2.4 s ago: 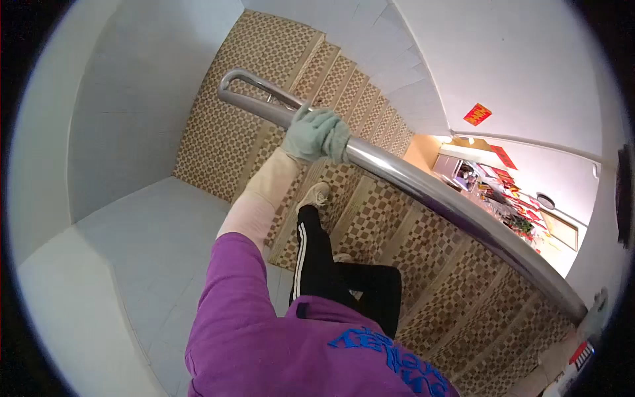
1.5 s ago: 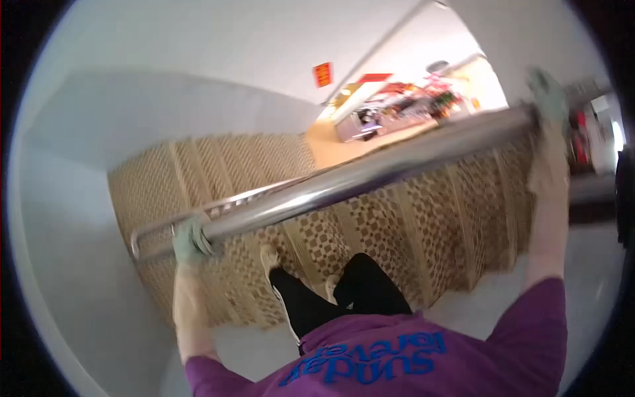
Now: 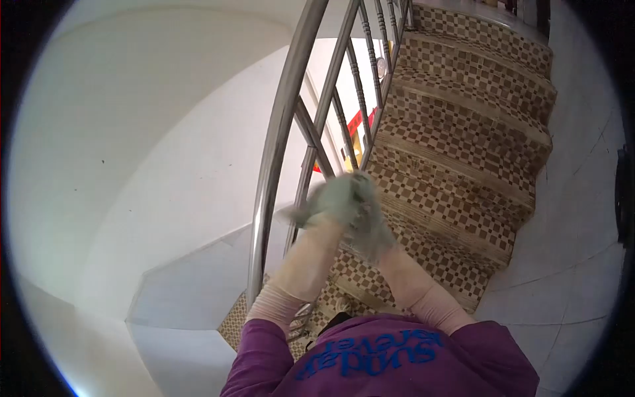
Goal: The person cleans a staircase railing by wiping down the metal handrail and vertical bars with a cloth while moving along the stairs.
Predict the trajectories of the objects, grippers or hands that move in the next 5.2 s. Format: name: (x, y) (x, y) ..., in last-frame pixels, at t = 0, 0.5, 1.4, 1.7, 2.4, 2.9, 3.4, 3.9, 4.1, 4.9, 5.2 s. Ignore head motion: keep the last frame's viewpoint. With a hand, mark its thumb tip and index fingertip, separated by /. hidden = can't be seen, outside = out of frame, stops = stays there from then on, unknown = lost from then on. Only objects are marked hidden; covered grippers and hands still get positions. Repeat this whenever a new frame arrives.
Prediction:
gray-green cleaning cloth: (355, 203) (324, 108) (342, 100) (336, 103) (334, 100) (356, 159) (355, 160) (370, 97) (380, 103) (387, 171) (397, 191)
left hand: (354, 195)/(357, 182) (299, 97)/(278, 80) (299, 97)/(277, 80) (298, 99)/(275, 84) (297, 97)/(281, 92) (295, 98)/(279, 94) (297, 99)/(276, 88) (336, 99)/(334, 83) (366, 109)/(374, 105) (383, 136)/(397, 132) (413, 151)/(416, 151)
right hand: (370, 201)/(348, 203) (320, 100)/(335, 86) (336, 111)/(341, 94) (328, 108)/(335, 98) (333, 104)/(338, 89) (347, 156)/(352, 153) (356, 126)/(360, 124) (374, 58)/(373, 58) (366, 48)/(369, 41) (425, 130)/(441, 125) (411, 171)/(416, 170)

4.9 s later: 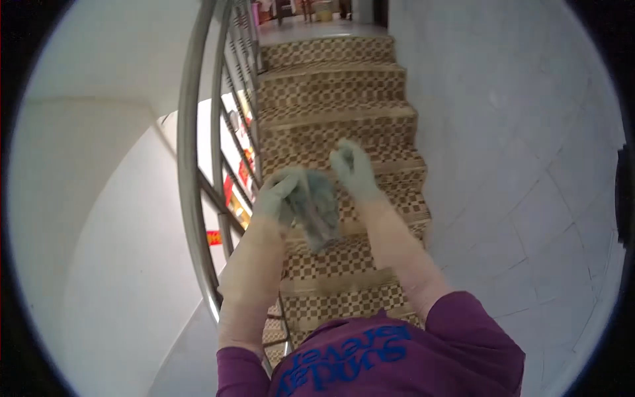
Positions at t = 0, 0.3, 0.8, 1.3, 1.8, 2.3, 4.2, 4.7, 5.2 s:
gray-green cleaning cloth: (314, 205) (330, 215) (363, 223) (400, 231) (422, 232) (447, 277) (347, 226) (189, 164) (187, 201)
left hand: (298, 179)/(307, 171) (330, 179)/(332, 178) (343, 179)/(347, 183) (385, 185)/(379, 182) (427, 173)/(422, 175) (466, 270)/(463, 268) (220, 180)/(212, 165) (217, 255)/(197, 247) (215, 252)/(196, 250)
right hand: (325, 159)/(332, 149) (331, 196)/(332, 193) (420, 174)/(408, 182) (422, 209)/(420, 210) (463, 253)/(463, 250) (450, 277)/(446, 262) (365, 182)/(348, 178) (163, 134)/(157, 112) (177, 206)/(178, 183)

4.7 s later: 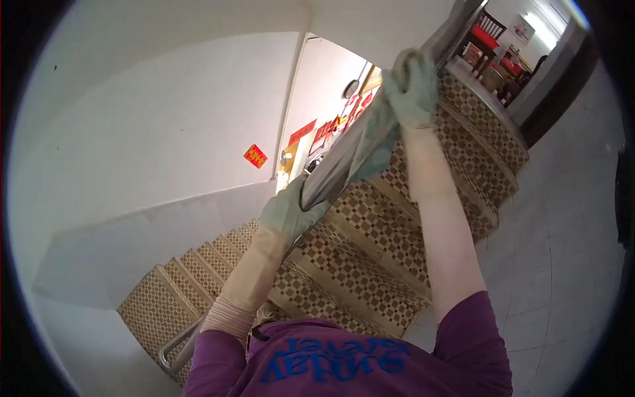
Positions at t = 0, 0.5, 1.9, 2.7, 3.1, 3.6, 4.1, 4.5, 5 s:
gray-green cleaning cloth: (389, 114) (363, 141) (439, 38) (426, 69) (431, 60) (325, 179) (416, 90) (369, 173) (373, 157)
left hand: (326, 206)/(303, 177) (326, 201)/(300, 179) (329, 199)/(314, 181) (330, 199)/(314, 177) (324, 211)/(307, 181) (318, 207)/(275, 159) (311, 229)/(284, 182) (338, 155)/(324, 134) (371, 129)/(359, 119)
right hand: (395, 67)/(410, 48) (346, 134)/(374, 119) (446, 13)/(456, 8) (434, 27)/(443, 23) (433, 24)/(436, 25) (307, 168)/(321, 165) (393, 69)/(404, 60) (372, 166)/(371, 156) (364, 144)/(376, 129)

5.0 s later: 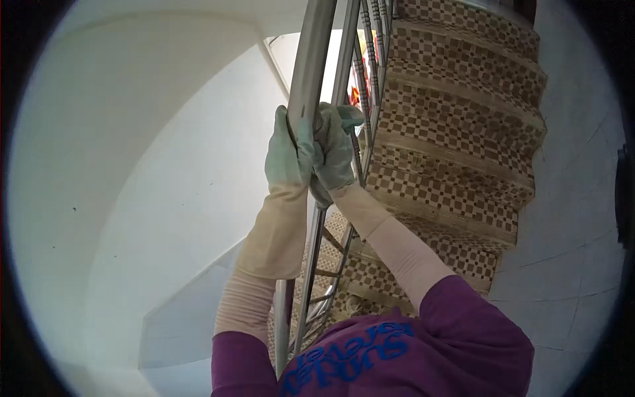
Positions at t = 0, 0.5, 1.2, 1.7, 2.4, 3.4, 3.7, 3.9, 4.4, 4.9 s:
gray-green cleaning cloth: (332, 139) (341, 175) (345, 91) (370, 146) (346, 127) (352, 113) (349, 118) (359, 141) (337, 177) (333, 172)
left hand: (303, 118)/(295, 112) (305, 120)/(280, 111) (315, 131)/(281, 113) stops
right hand: (314, 133)/(319, 109) (352, 154)/(352, 138) (327, 66)/(337, 54) (368, 132)/(375, 118) (339, 120)/(330, 103) (343, 123)/(348, 98) (335, 114)/(339, 99) (348, 129)/(354, 111) (325, 178)/(329, 169) (304, 193)/(302, 187)

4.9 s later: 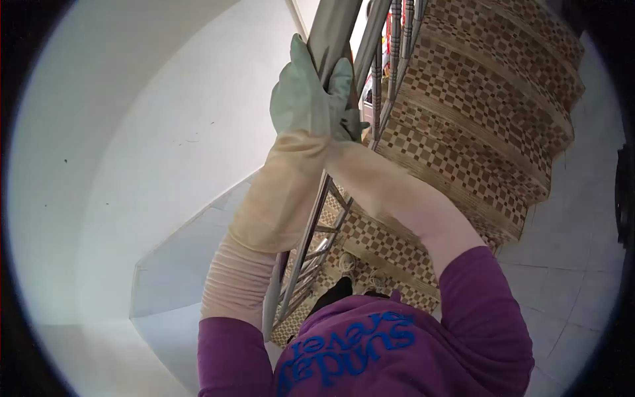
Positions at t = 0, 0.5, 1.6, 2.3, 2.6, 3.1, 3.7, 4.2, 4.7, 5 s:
gray-green cleaning cloth: (352, 121) (340, 163) (372, 55) (379, 66) (365, 158) (358, 146) (347, 154) (342, 169) (351, 138) (348, 145)
right hand: (315, 141)/(313, 134) (311, 180)/(305, 179) (386, 74)/(391, 49) (361, 82)/(368, 66) (360, 141)/(365, 130) (368, 114)/(355, 115) (360, 139)/(347, 135) (338, 169)/(331, 163) (307, 158)/(309, 144) (302, 181)/(303, 154)

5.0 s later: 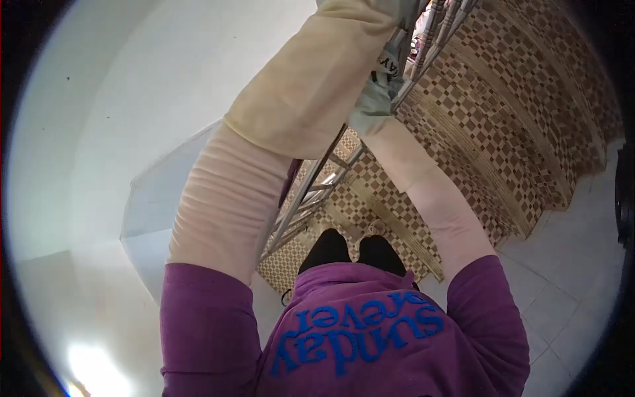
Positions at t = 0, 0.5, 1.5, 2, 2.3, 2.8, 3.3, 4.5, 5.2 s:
gray-green cleaning cloth: (391, 67) (366, 93) (362, 100) (313, 182) (329, 159) (374, 115) (360, 135) (365, 135) (379, 137)
left hand: outside (351, 64)/(343, 17) (316, 138)/(307, 101) (315, 142)/(304, 112) (313, 138)/(303, 108) (306, 144)/(305, 122) (312, 144)/(300, 117) (320, 144)/(299, 119) (319, 149)/(301, 120)
right hand: (328, 94)/(336, 66) (325, 118)/(332, 113) (329, 126)/(332, 111) (295, 188)/(295, 180) (310, 159)/(310, 146) (381, 116)/(376, 99) (378, 110)/(367, 112) (365, 120)/(362, 126) (388, 122)/(387, 122)

